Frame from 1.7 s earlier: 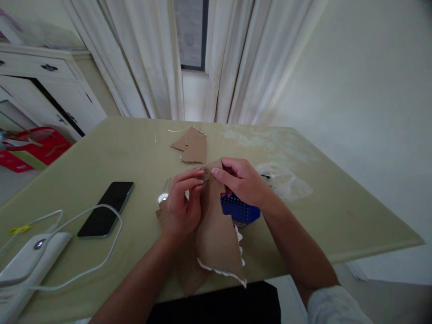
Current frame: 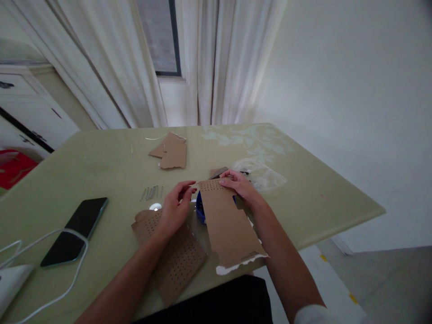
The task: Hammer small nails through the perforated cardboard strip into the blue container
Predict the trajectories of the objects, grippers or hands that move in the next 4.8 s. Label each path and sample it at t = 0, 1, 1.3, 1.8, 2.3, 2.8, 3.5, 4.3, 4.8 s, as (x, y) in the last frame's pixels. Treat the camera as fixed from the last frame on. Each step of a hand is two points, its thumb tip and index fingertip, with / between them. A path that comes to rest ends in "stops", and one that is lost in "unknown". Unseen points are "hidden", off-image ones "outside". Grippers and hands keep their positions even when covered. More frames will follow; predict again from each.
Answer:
perforated cardboard strip with torn white edge: (228, 225) (227, 231) (223, 234) stops
right hand: (219, 181)/(221, 179) (213, 184)/(215, 184) (212, 185)/(213, 184) (213, 186)/(213, 185) (213, 195)/(210, 185) (213, 195)/(210, 185) (213, 194)/(210, 186) (218, 177)/(214, 180) (223, 181)/(228, 181)

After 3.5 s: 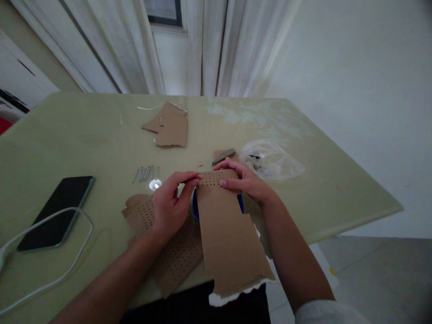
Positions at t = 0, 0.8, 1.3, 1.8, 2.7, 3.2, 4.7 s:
right hand: (219, 183)/(215, 171) (227, 162)/(221, 165) (230, 166)/(235, 165) unknown

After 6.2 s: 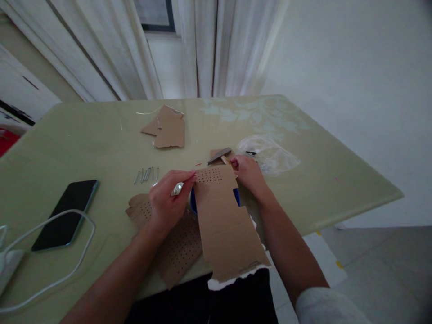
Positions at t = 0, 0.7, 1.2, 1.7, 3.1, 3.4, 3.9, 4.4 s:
wooden-handled hammer: (227, 162) (227, 162) (227, 162) (227, 162) hidden (235, 155) (205, 173) (212, 159)

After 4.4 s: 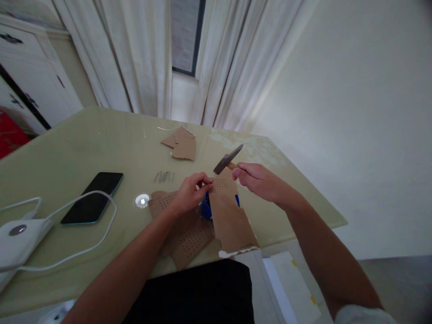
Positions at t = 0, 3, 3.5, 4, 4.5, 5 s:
wooden-handled hammer: (234, 167) hidden hidden (271, 147) stops
small steel nail: hidden hidden (183, 164) (213, 179) stops
left hand: (211, 185)/(209, 187) (164, 176)/(157, 179) (185, 166)/(180, 162) (210, 177)/(210, 178) stops

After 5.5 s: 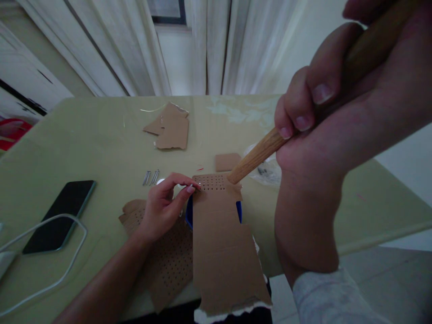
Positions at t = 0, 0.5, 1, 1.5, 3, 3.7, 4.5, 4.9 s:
wooden-handled hammer: (305, 112) (273, 82) (224, 170) (216, 181) (222, 172) (221, 184) (218, 194) (206, 189)
left hand: (192, 186)/(194, 187) (194, 186)/(196, 188) (197, 189)/(200, 187) (197, 189)/(201, 187) (198, 188)/(203, 189) (200, 191)/(205, 191) (205, 208)/(204, 185) (205, 208)/(203, 184)

